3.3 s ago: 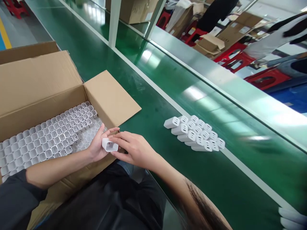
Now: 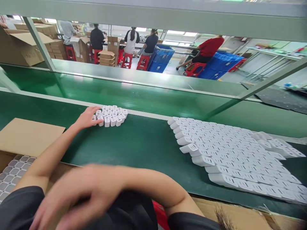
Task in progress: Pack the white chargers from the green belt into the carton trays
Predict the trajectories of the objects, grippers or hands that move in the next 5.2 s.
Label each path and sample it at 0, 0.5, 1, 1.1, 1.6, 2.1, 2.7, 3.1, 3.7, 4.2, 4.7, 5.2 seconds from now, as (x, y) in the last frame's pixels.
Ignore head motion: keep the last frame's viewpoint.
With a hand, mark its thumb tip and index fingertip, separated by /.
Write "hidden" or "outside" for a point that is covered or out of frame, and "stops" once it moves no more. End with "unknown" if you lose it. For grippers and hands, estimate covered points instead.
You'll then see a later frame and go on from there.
three white chargers: hidden hidden (138, 137) (138, 137) (136, 135) (131, 135) (132, 136) (132, 136) (139, 135) (139, 138) (137, 137) (142, 138)
bunch of white chargers: hidden hidden (123, 136) (120, 134) (116, 134) (113, 134) (112, 132) (110, 133) (120, 135) (124, 137) stops
row of white chargers: (114, 111) (118, 114) (131, 127) (130, 127) stops
pair of white chargers: (123, 112) (128, 115) (144, 124) stops
left hand: (102, 119)/(100, 107) (112, 128)/(115, 117) (130, 144)/(133, 127) (126, 143)/(130, 125) (119, 143)/(120, 130) (121, 141)/(118, 130) (117, 138)/(120, 129) (107, 134)/(115, 130) (122, 139)/(125, 129) (126, 145)/(133, 137) (122, 145)/(130, 140) (123, 144)/(130, 140)
right hand: (68, 193)/(61, 178) (117, 129)/(116, 117) (133, 143)/(132, 127) (132, 143)/(131, 130) (132, 141)/(127, 134) (129, 142)/(124, 136) (129, 143)/(126, 137) (129, 143)/(126, 138) (143, 138)/(140, 128) (137, 142)/(137, 137) (151, 135)/(142, 130) (144, 143)/(138, 134)

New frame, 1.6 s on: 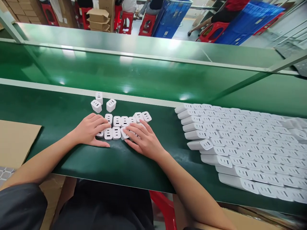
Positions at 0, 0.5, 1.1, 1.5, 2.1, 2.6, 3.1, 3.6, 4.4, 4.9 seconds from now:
three white chargers: (131, 133) (125, 132) (127, 134) (127, 134) (136, 134) (136, 137) (133, 137) (139, 139) (138, 139) (131, 138)
bunch of white chargers: (106, 134) (102, 133) (100, 131) (97, 132) (110, 136) (116, 136) (114, 137) (114, 137) (112, 138) (106, 138)
left hand: (110, 144)/(111, 127) (112, 141)/(109, 127) (107, 138)/(110, 127) (94, 135)/(103, 128) (112, 141)/(116, 128) (119, 146)/(128, 136) (114, 147)/(124, 140) (115, 145)/(123, 139) (114, 148)/(121, 133) (112, 149)/(119, 129)
right hand: (126, 140)/(120, 131) (122, 142)/(116, 135) (122, 144)/(119, 137) (123, 144)/(118, 137) (141, 137)/(137, 124) (133, 142)/(133, 135) (151, 134)/(140, 128) (142, 145)/(134, 134) (133, 148)/(130, 132) (129, 145)/(128, 131)

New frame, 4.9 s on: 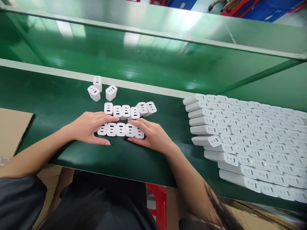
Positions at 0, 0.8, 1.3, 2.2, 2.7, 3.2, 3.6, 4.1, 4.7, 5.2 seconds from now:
three white chargers: (130, 130) (130, 131) (130, 131) (130, 130) (130, 130) (129, 130) (159, 136) (217, 151) (214, 142) hidden
left hand: (109, 142)/(118, 120) (101, 113)/(115, 116) (104, 144)/(117, 120) (109, 137)/(117, 123) (109, 136)/(117, 123) (109, 136)/(113, 123) (107, 137)/(113, 124) (108, 132)/(110, 120) (108, 133)/(112, 120) (108, 139)/(115, 121)
right hand: (128, 137)/(128, 123) (129, 136)/(128, 124) (129, 136)/(128, 123) (128, 137)/(128, 122) (128, 138)/(128, 121) (113, 137)/(117, 119) (150, 137)/(159, 123) (208, 143)/(224, 142) (204, 138)/(207, 130) (168, 122)/(173, 110)

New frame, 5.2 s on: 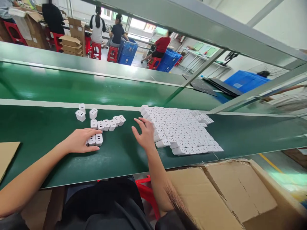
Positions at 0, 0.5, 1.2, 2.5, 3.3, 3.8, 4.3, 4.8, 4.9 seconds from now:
bunch of white chargers: (94, 140) (87, 137) (73, 134) (68, 135) stops
row of white chargers: (104, 125) (104, 125) (104, 125) (103, 138) (108, 140) (110, 140) (112, 142) (115, 143) (115, 143)
pair of white chargers: (119, 120) (116, 121) (119, 120) (120, 120) (120, 120) (119, 122) (122, 128) (124, 129) (124, 129)
left hand: (98, 147)/(101, 133) (92, 142)/(96, 133) (81, 139)/(81, 128) (107, 139)/(105, 124) (105, 141)/(106, 125) (106, 150)/(111, 130) (115, 149)/(115, 140) (118, 151)/(126, 140) (118, 151)/(123, 142)
right hand: (134, 126)/(135, 119) (108, 131)/(108, 118) (113, 129)/(113, 118) (100, 153)/(101, 128) (111, 153)/(104, 128) (119, 128)/(116, 115) (118, 133)/(116, 125) (120, 134)/(118, 127) (120, 134)/(118, 127)

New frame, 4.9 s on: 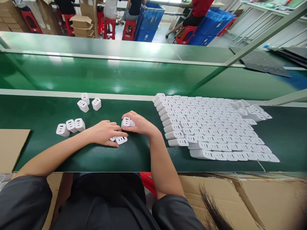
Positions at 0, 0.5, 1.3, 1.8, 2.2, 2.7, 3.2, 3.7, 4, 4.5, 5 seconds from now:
bunch of white chargers: (71, 127) (71, 127) (71, 127) (71, 127) (71, 127) (71, 127) (71, 127) (71, 127) (71, 127) (62, 127) (73, 128)
row of white chargers: (115, 137) (107, 130) (104, 130) (105, 130) (105, 130) (105, 130) (106, 131) (102, 130) (96, 131) (96, 131) (101, 131)
pair of white chargers: (129, 122) (122, 129) (122, 130) (123, 131) (124, 132) (123, 131) (123, 132) (123, 131) (116, 131) (117, 132) (124, 132)
left hand: (119, 145)/(126, 136) (114, 135)/(111, 123) (110, 136)/(109, 123) (110, 136)/(110, 123) (110, 135)/(109, 122) (110, 136)/(109, 123) (110, 136)/(109, 123) (105, 138)/(108, 120) (96, 137)/(100, 122) (92, 136)/(99, 125) (91, 136)/(96, 127)
right hand: (124, 128)/(122, 120) (117, 139)/(113, 123) (130, 130)/(116, 118) (131, 132)/(119, 121) (130, 136)/(124, 124) (127, 139)/(120, 126) (126, 142)/(122, 128) (115, 134)/(112, 123) (110, 137)/(106, 125) (111, 136)/(105, 126) (113, 137)/(108, 123)

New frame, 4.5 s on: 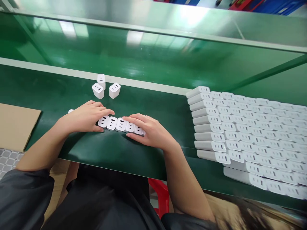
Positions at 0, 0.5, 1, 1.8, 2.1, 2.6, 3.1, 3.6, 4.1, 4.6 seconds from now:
bunch of white chargers: (72, 112) (84, 116) (95, 119) (83, 117) (83, 118) (91, 119) (83, 115) (35, 151) outside (19, 176)
pair of white chargers: (135, 128) (144, 129) (137, 127) stops
left hand: (105, 127)/(113, 116) (103, 128)/(110, 117) (101, 126)/(108, 118) (87, 126)/(89, 107) (87, 126)/(89, 111) (97, 127)/(100, 109) (87, 120)/(88, 106) unknown
right hand: (128, 133)/(122, 119) (130, 134)/(126, 116) (124, 130)/(122, 116) (124, 130)/(120, 117) (124, 130)/(120, 117) (125, 129)/(121, 117) (127, 134)/(124, 115) (54, 162)/(29, 147) (11, 181)/outside (29, 171)/(31, 177)

